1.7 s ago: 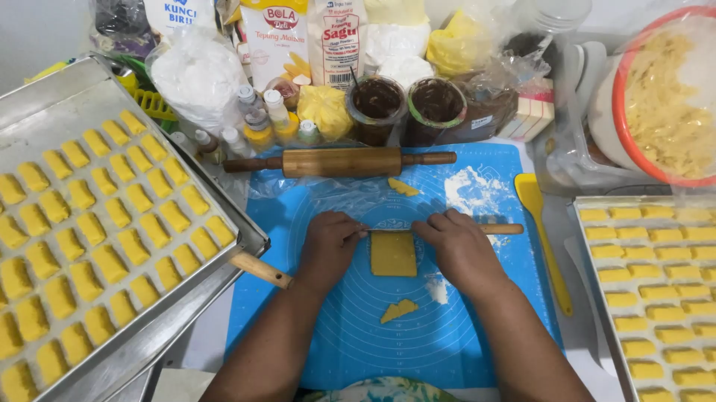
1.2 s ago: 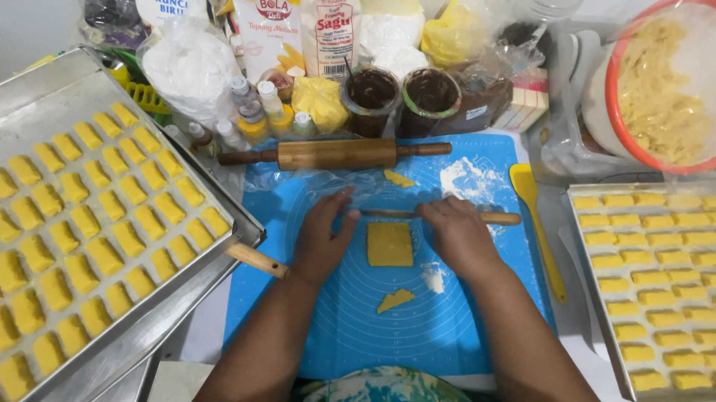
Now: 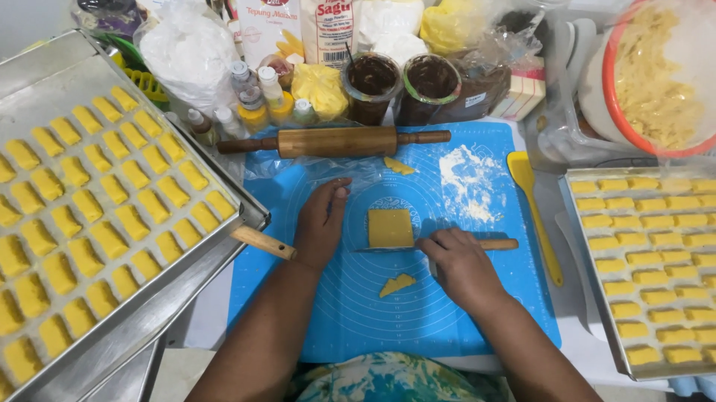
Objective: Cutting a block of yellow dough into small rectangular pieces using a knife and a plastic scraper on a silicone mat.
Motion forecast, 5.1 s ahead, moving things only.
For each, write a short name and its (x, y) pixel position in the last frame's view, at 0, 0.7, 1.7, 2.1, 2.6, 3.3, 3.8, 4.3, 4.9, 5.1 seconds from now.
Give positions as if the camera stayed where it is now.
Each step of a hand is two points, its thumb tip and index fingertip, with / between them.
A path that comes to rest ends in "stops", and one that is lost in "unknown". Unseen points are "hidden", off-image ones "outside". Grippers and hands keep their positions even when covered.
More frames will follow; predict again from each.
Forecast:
knife with wooden handle: (436, 247) (451, 237) (426, 276) (414, 279) (377, 284) (455, 250) (484, 248) (490, 246) (487, 242) (474, 237)
triangular yellow dough scrap: (396, 285) (396, 285) (396, 285) (396, 285) (396, 285) (396, 285) (396, 285) (410, 282) (408, 168) (402, 164)
left hand: (340, 184)/(349, 176) (361, 212)/(352, 186) (396, 265)/(365, 211) (348, 227)/(340, 196) (336, 220)/(325, 190) (320, 212)/(327, 200) (382, 287)/(396, 268) (410, 294)/(414, 275) (413, 180)/(412, 161) (449, 220)/(441, 210)
right hand: (435, 250)/(421, 250) (458, 245)/(458, 231) (422, 264)/(423, 250) (407, 258)/(409, 243) (377, 275)/(379, 245) (460, 233)/(471, 200) (489, 229)/(492, 205) (497, 229)/(500, 206) (497, 226)/(501, 207) (483, 222)/(489, 216)

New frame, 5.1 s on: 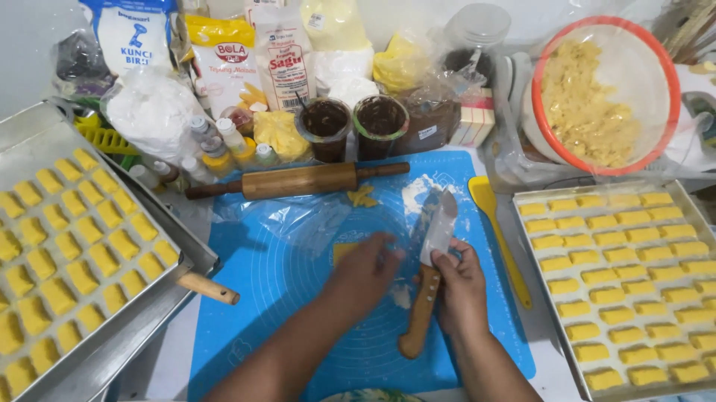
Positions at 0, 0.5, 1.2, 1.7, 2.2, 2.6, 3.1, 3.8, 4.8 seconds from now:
knife with wooden handle: (432, 266) (378, 248) (405, 256) (414, 256) (389, 280) (396, 289) (431, 268) (404, 304) (399, 234)
left hand: (400, 252)/(397, 242) (377, 290)/(378, 284) (400, 288)/(401, 290) (403, 293)/(403, 292) (369, 320)/(375, 313) (378, 322)/(379, 330) (428, 315)/(429, 302) (310, 243)/(322, 228) (315, 238)/(319, 226)
right hand: (438, 251)/(446, 244) (416, 213)/(412, 187) (418, 249)/(414, 213) (423, 243)/(421, 238) (437, 219)/(438, 219) (474, 212)/(472, 229) (424, 265)/(416, 257) (397, 296)/(404, 278) (401, 239)/(385, 235)

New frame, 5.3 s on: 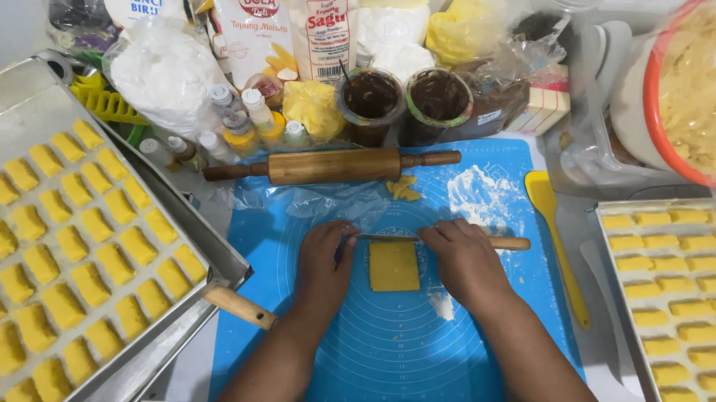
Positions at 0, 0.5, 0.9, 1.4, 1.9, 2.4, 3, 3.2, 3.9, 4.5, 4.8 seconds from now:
knife with wooden handle: (441, 240) (439, 241) (438, 241) (454, 231) (448, 300) (429, 313) (449, 308) (451, 307) (452, 253) (453, 269) (472, 269)
left hand: (351, 235)/(357, 230) (350, 235)/(358, 236) (349, 235)/(357, 237) (343, 238)/(348, 221) (391, 290)/(361, 239) (398, 301)/(362, 246) (396, 298)/(359, 247) (365, 268)/(351, 231) (322, 242)/(331, 230) (332, 246)/(341, 231) (332, 247)/(342, 232)
right hand: (441, 242)/(421, 238) (440, 245)/(421, 240) (439, 244)/(421, 240) (459, 237)/(443, 233) (445, 292)/(449, 285) (424, 298)/(427, 286) (442, 289)/(447, 290) (447, 291)/(451, 290) (448, 255)/(442, 256) (454, 279)/(456, 271) (475, 277)/(475, 273)

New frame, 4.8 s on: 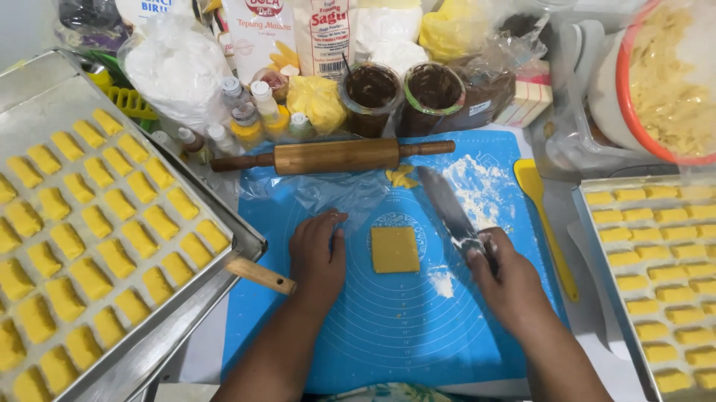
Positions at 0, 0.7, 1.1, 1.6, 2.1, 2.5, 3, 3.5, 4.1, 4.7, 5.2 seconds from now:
knife with wooden handle: (470, 246) (455, 252) (452, 259) (451, 257) (463, 248) (452, 271) (441, 284) (432, 289) (424, 303) (417, 304) (416, 302)
left hand: (338, 230)/(346, 217) (370, 252)/(373, 241) (367, 263)/(370, 255) (366, 261)/(370, 257) (365, 259)/(361, 232) (398, 290)/(364, 233) (409, 292)/(369, 231) (407, 286)/(369, 228) (356, 250)/(355, 220) (349, 249)/(350, 218) (349, 249)/(351, 219)
right hand: (473, 253)/(473, 249) (448, 252)/(443, 253) (449, 261)/(440, 262) (447, 258)/(442, 261) (464, 254)/(461, 247) (450, 279)/(457, 267) (432, 285)/(441, 262) (421, 290)/(431, 246) (415, 309)/(434, 255) (417, 319)/(424, 262) (418, 318)/(419, 265)

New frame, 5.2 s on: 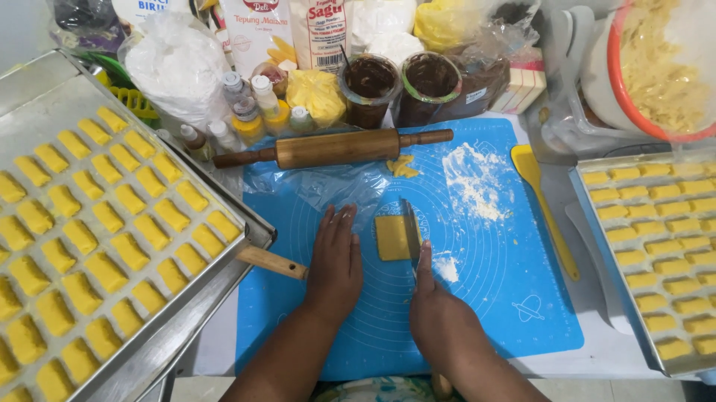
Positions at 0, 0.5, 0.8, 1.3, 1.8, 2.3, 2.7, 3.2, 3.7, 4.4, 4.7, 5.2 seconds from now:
knife with wooden handle: (422, 288) (445, 280) (434, 287) (432, 286) (464, 222) (455, 248) (448, 267) (455, 244) (466, 239) (451, 228) stops
right hand: (424, 304)/(423, 252) (437, 286)/(455, 233) (430, 297)/(442, 241) (425, 294)/(439, 242) (464, 227)/(458, 229) (453, 256)/(460, 248) (439, 275)/(442, 247) (457, 259)/(454, 238) (463, 245)/(458, 241) (450, 232)/(444, 229) stops

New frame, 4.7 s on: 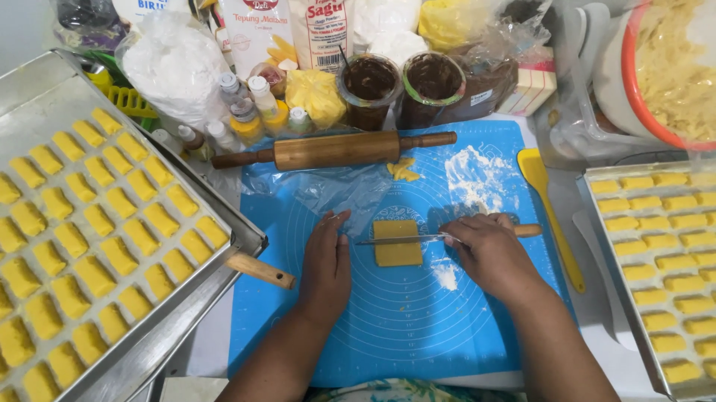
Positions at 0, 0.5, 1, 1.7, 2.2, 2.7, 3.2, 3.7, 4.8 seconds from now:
left hand: (340, 237)/(348, 213) (342, 238)/(349, 214) (345, 238)/(351, 220) (349, 238)/(361, 229) (357, 241)/(363, 232) (360, 241)/(364, 233) (362, 243)/(365, 240) stops

